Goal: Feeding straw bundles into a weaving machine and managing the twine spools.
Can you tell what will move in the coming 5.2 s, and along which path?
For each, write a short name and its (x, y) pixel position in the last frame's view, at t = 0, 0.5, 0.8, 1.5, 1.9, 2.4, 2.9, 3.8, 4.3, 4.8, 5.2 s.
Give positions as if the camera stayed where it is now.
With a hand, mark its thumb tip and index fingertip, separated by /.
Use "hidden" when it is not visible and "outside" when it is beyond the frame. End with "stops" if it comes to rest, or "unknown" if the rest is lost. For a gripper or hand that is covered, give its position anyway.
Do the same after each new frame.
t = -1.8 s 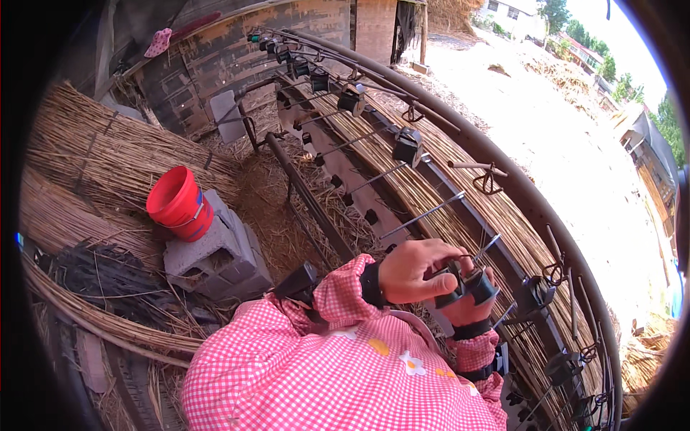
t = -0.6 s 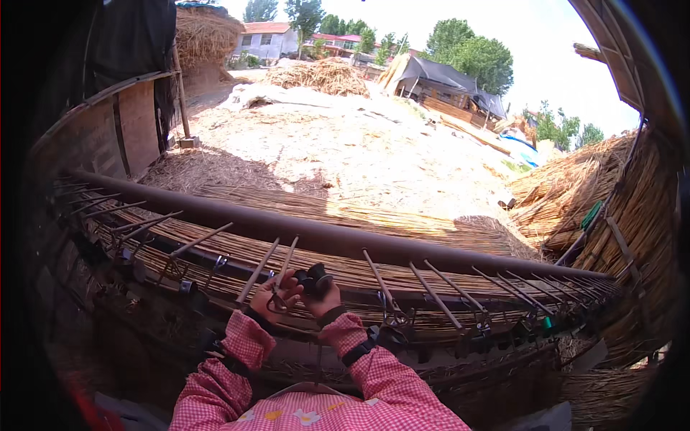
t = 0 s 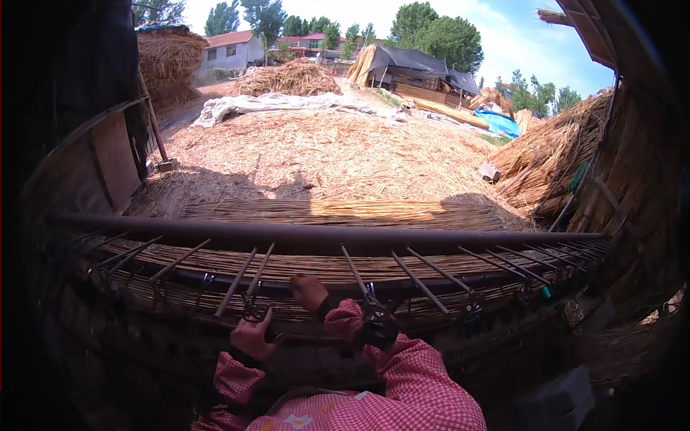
dark twine spool in metal bracket: (254, 326) (183, 428) outside (282, 287) (290, 348) (261, 358) (267, 342) stops
dark twine spool in metal bracket: (377, 329) (377, 329) (377, 329) (377, 329) (377, 329) (377, 329) (377, 329) (460, 371) (443, 397) (359, 265) (354, 319)
small dark twine bobbin: hidden hidden hidden hidden hidden hidden hidden (402, 385) (412, 407) hidden hidden
left hand: (286, 339)/(273, 309) (161, 424)/(165, 400) (294, 356)/(290, 344) (298, 301)/(274, 258) (303, 352)/(292, 327) (284, 351)/(245, 338) (354, 369)/(340, 322) (399, 389)/(386, 360) (322, 356)/(311, 352) (357, 264)/(340, 253) (357, 315)/(339, 294)
right hand: (294, 289)/(296, 287) (257, 377)/(242, 385) outside (287, 291)/(281, 297) (323, 286)/(319, 285) (332, 296)/(330, 296) (326, 345)/(323, 347) (429, 356)/(387, 352) (390, 365)/(388, 395) (353, 268)/(348, 257) (359, 284)/(355, 283)

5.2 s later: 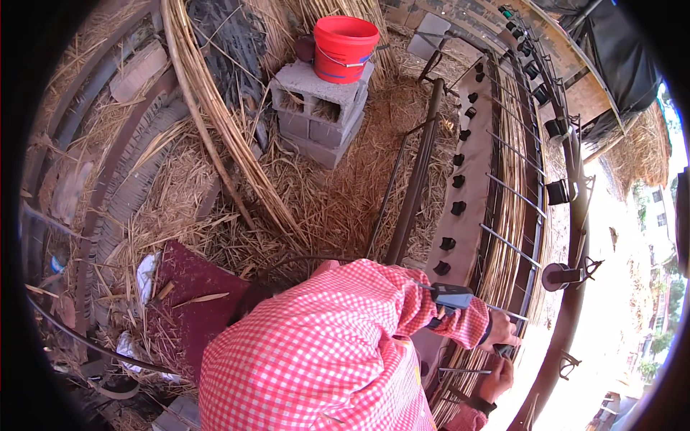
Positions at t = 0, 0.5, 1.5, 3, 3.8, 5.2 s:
dark twine spool in metal bracket: (503, 349) (460, 288) (522, 360) (541, 362) stops
dark twine spool in metal bracket: outside outside outside outside outside (392, 326)
small dark twine bobbin: hidden hidden hidden (390, 414) outside hidden
left hand: (494, 351)/(518, 341) (429, 298)/(476, 281) (512, 373)/(528, 357) outside (478, 373)/(497, 373) (381, 334)/(409, 323)
right hand: (508, 360)/(508, 356) (489, 352)/(475, 347) (514, 363)/(519, 350) (424, 414)/(439, 399) outside/(420, 427) (497, 378)/(500, 378)

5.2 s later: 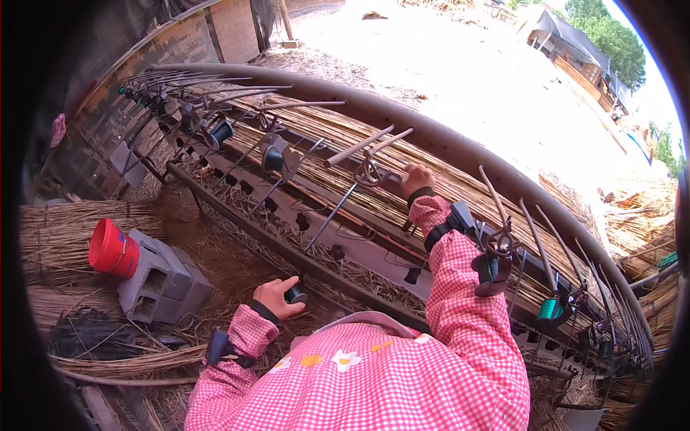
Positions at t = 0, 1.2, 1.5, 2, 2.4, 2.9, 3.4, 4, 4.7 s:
dark twine spool in metal bracket: (294, 293) (290, 341) (299, 350) (306, 350) (368, 295) (427, 236) (422, 168) (388, 245) (368, 214)
small dark twine bobbin: hidden (331, 337) (332, 346) (333, 347) (375, 278) (421, 194) hidden hidden hidden
left hand: (301, 304)/(296, 276) (298, 267)/(313, 281) (298, 256)/(308, 265) (309, 250)/(298, 242) (306, 234)/(307, 235) (384, 239)/(384, 243) (423, 180)/(402, 157) (393, 253)/(381, 224) (358, 238)/(376, 212)
right hand: (402, 175)/(405, 171) (287, 314)/(281, 326) (286, 336)/(274, 340) (287, 335)/(277, 340) (289, 343)/(275, 345) (431, 180)/(404, 184) (416, 173)/(405, 166) (431, 205)/(431, 201) (431, 237)/(430, 235)

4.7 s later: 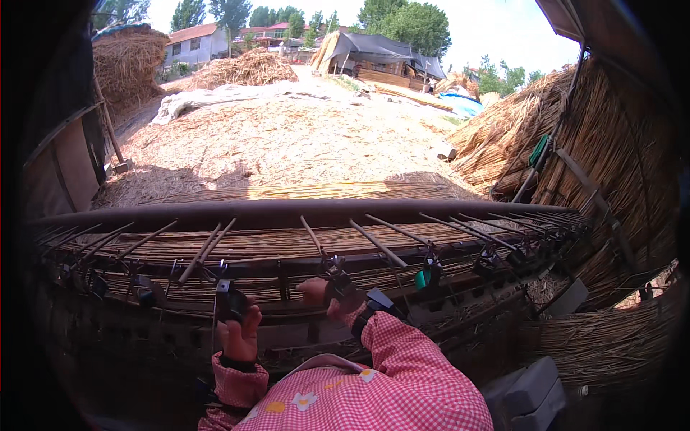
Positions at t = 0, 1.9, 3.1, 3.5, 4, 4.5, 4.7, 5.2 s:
dark twine spool in metal bracket: (231, 304) (210, 313) stops
dark twine spool in metal bracket: (341, 288) (302, 261) (407, 426) (345, 319) (282, 271) (320, 298) (313, 316) (343, 295)
small dark twine bobbin: hidden (285, 270) outside (318, 341) hidden hidden hidden hidden
left hand: (236, 327)/(240, 300) (298, 272)/(278, 245) (328, 375)/(308, 347) (291, 333)/(282, 327) (301, 281)/(275, 249) (328, 291)/(292, 276) (310, 306)/(279, 295) (359, 334)/(353, 322)
right hand: (305, 293)/(303, 291) (298, 258)/(288, 258) outside (332, 289)/(321, 312) (296, 261)/(281, 265) (318, 284)/(317, 282) (335, 273)/(333, 272) (315, 311)/(315, 318)

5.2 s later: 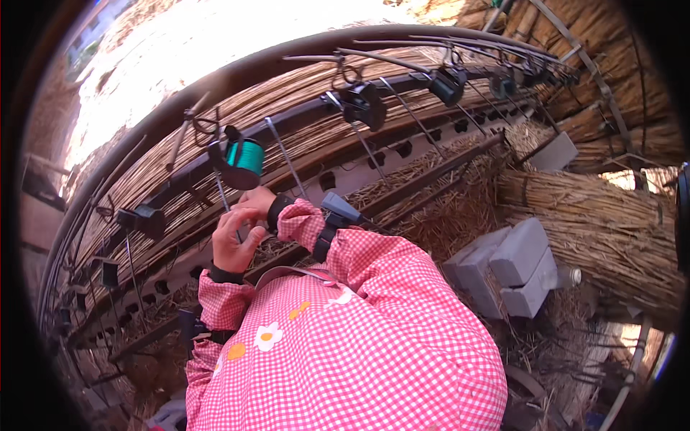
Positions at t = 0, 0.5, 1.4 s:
green twine spool in metal bracket: (244, 161) (244, 161) (295, 225)
small dark twine bobbin: hidden (264, 238) (344, 190)
left hand: (266, 228)/(258, 215) (268, 221)/(257, 227) (282, 193)/(280, 187)
right hand: (234, 208)/(242, 213) (256, 209)/(258, 214) (313, 163)/(281, 188)

